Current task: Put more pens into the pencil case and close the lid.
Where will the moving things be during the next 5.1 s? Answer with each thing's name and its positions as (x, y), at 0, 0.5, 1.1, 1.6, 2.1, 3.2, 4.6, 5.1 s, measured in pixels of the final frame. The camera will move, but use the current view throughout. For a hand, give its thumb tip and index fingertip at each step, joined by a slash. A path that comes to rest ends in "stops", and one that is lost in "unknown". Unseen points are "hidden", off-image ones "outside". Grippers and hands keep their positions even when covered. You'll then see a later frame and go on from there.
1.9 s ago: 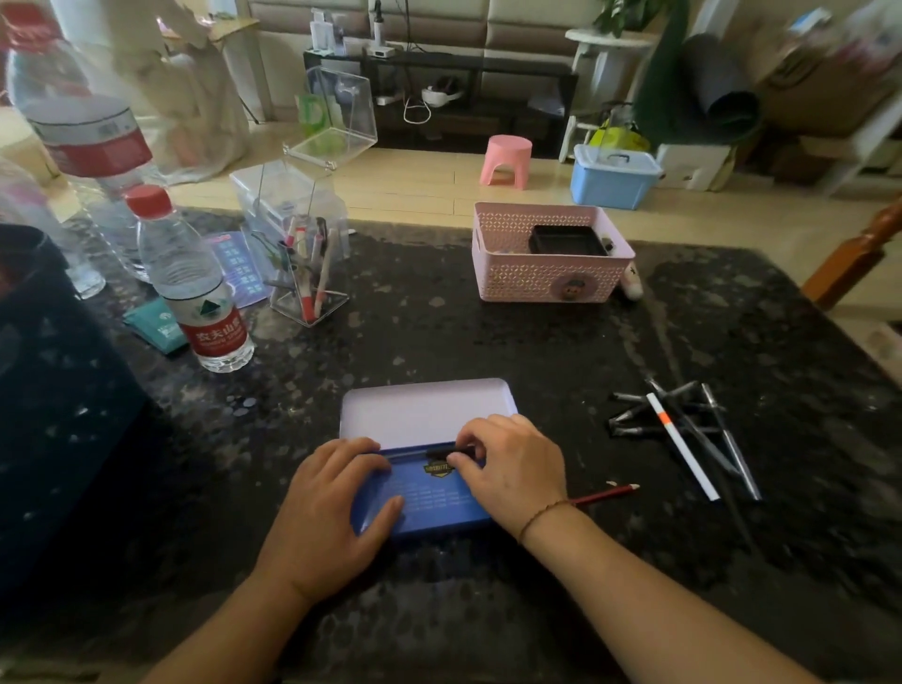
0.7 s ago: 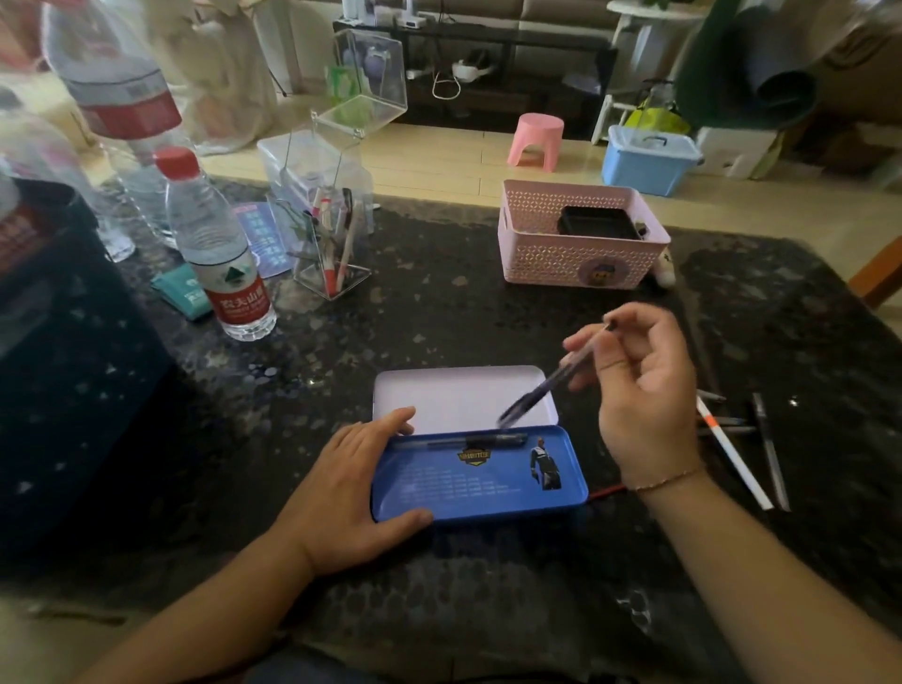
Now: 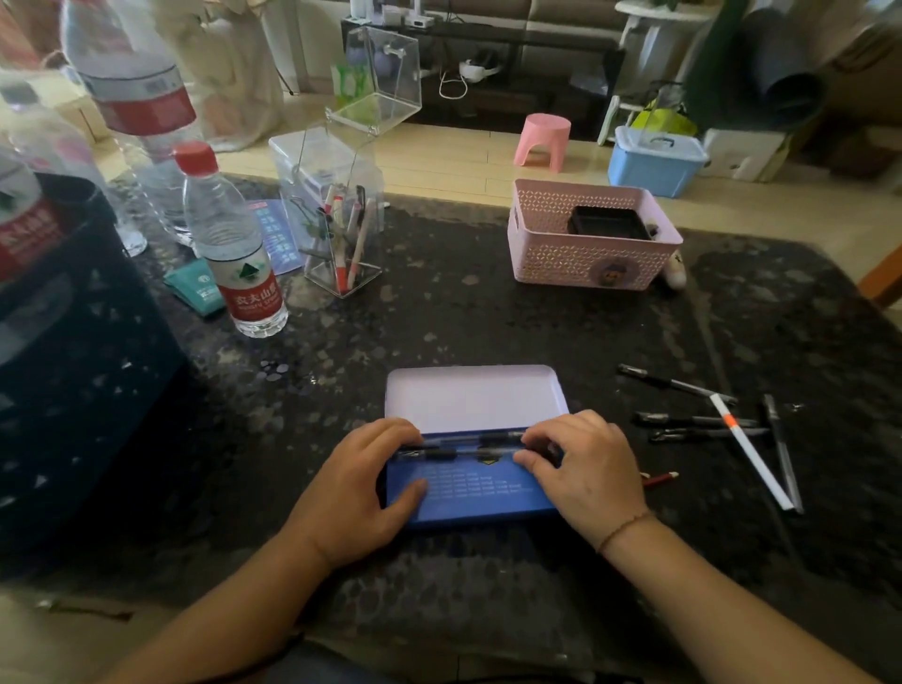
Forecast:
blue tin pencil case: (476, 451) (488, 455) (483, 447) (497, 475) (507, 478) (485, 470) (486, 478) (487, 478)
black gel pen: (471, 453) (460, 483) stops
black gel pen: (782, 451) (787, 413) (806, 433) (730, 407) (596, 459) (516, 500) (476, 493) (476, 493)
black gel pen: (708, 434) (708, 434) (708, 434) (708, 434) (708, 434) (708, 434) (472, 465) (443, 514)
left hand: (428, 486)/(430, 444) (453, 518)/(451, 434) (607, 503)/(593, 444) (615, 554)/(618, 488) (541, 521)/(530, 455) (518, 517)/(535, 481) (407, 455)/(420, 440) (410, 488)/(418, 479)
right hand: (513, 452)/(521, 444) (766, 442)/(775, 435) (806, 444)/(803, 454) (709, 437)/(709, 432) (605, 479)/(608, 467) (522, 490)/(520, 478) (539, 456)/(524, 443) (434, 513)/(437, 508)

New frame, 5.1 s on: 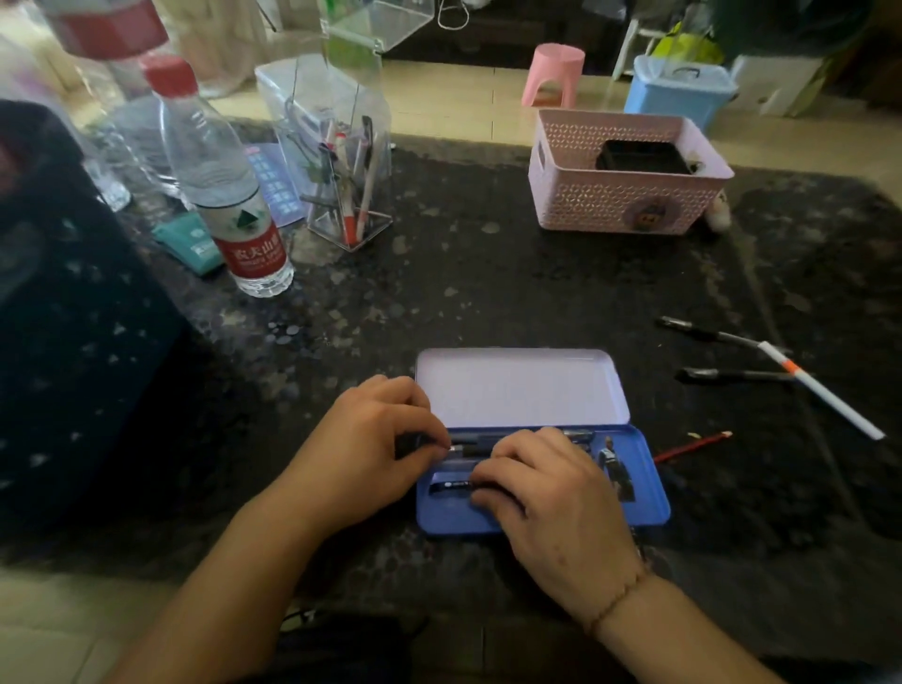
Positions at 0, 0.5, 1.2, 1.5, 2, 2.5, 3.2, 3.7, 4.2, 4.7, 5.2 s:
black gel pen: (486, 485) (476, 470) (522, 474) (524, 474) (512, 478) (534, 500) (510, 476) stops
black gel pen: (736, 375) (736, 375) (736, 375) (691, 364) (544, 450) (562, 467) (543, 488) (531, 488) (522, 487) stops
black gel pen: (719, 336) (719, 336) (719, 336) (719, 336) (719, 336) (719, 336) (719, 336) (719, 336) (719, 336) (684, 334) (506, 497)
left hand: (445, 456)/(453, 447) (459, 463)/(460, 450) (464, 484)/(467, 459) (486, 498)/(487, 471) (433, 448)/(464, 447) (494, 519)/(485, 484) (481, 480)/(465, 471) (480, 478)/(467, 471) (497, 509)/(495, 476) (484, 495)/(483, 475) (468, 492)/(476, 474)
right hand: (475, 483)/(475, 477) (461, 471)/(468, 462) (700, 364)/(699, 336) (699, 361)/(691, 351) (574, 459)/(585, 440) (603, 474)/(610, 459) (573, 502)/(585, 485) (556, 487)/(559, 464) (655, 386)/(644, 377) (703, 350)/(705, 341) (526, 509)/(531, 489)

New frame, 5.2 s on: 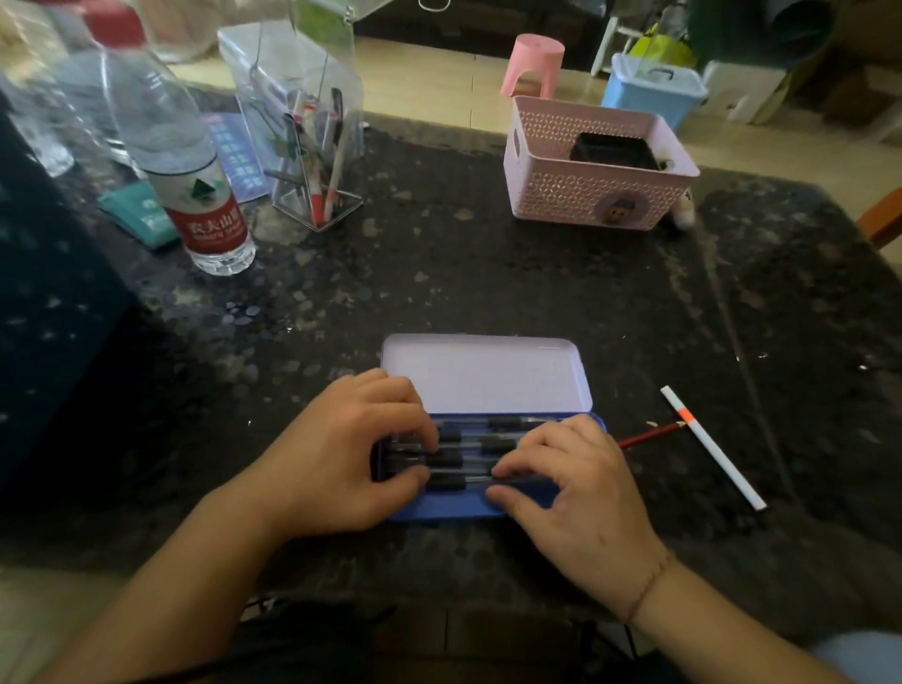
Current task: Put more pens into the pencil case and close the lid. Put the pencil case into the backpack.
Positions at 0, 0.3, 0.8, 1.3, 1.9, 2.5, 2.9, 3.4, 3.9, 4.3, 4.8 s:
blue tin pencil case: (490, 430) (492, 428) (498, 431) (497, 432) (496, 433) (497, 431) (495, 433) (494, 433) (502, 460) (506, 460) (512, 466)
white pen with orange band: (713, 447) (713, 447) (713, 447) (709, 443) (468, 510) (476, 503) (476, 503) (476, 503) (476, 503) hidden hidden
red pencil: (650, 434) (650, 434) (650, 434) (650, 434) (650, 434) (610, 426) (477, 511) (465, 509) (465, 509) hidden hidden
left hand: (429, 477)/(438, 459) (441, 503)/(448, 462) (465, 512)/(469, 471) (456, 504)/(460, 467) (450, 441)/(451, 372) (463, 492)/(472, 387) (447, 451)/(459, 382) (403, 361)/(389, 326) (389, 356)/(396, 362) (520, 489)/(482, 417) (470, 478)/(403, 377)
right hand: (486, 494)/(493, 474) (559, 455)/(560, 436) (665, 437)/(660, 423) (712, 470)/(714, 442) (503, 516)/(492, 493) (637, 431)/(633, 427) (511, 505)/(505, 492) (612, 398)/(608, 368) (731, 423)/(649, 393) (547, 462)/(554, 416) (593, 461)/(621, 422)

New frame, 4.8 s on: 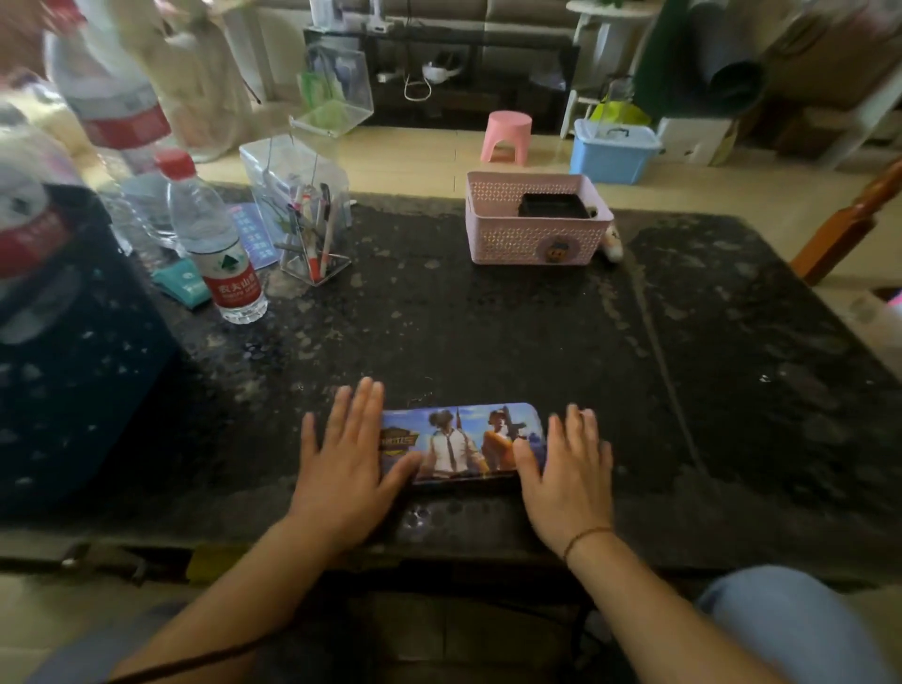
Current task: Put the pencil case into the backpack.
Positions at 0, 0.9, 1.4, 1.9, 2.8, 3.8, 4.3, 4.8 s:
blue tin pencil case: (458, 443) outside hidden hidden hidden hidden hidden hidden
left hand: (419, 445)/(374, 382) outside unknown
right hand: (519, 436)/(550, 410) outside unknown

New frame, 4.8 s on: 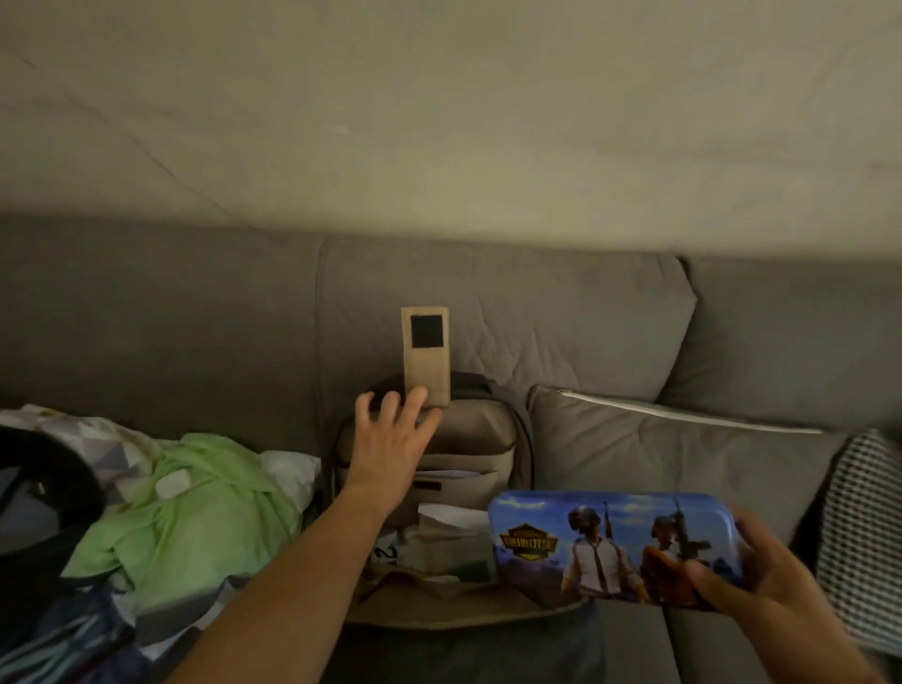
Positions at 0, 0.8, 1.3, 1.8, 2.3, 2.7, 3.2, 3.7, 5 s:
blue tin pencil case: (616, 547) (473, 417) (472, 440) (462, 452) stops
dark gray backpack with tan lining: (458, 543) (436, 538) (428, 531) (433, 508) (434, 515) (423, 519) (423, 523) (430, 525) (447, 541)
left hand: (402, 474)/(425, 417) (389, 510)/(376, 416) (426, 412)/(408, 390) (423, 395)/(416, 375) (425, 410)/(423, 385) (402, 496)/(401, 470) (396, 477)/(394, 475) (387, 508)/(383, 483) (342, 557)/(341, 565)
right hand: (694, 596)/(680, 512) (504, 423)/(489, 374) (490, 442)/(472, 398) (488, 501)/(468, 453) (437, 372)/(451, 335) (446, 499)/(468, 482) (434, 494)/(442, 500) (445, 494)/(471, 441) (551, 547)/(532, 533)

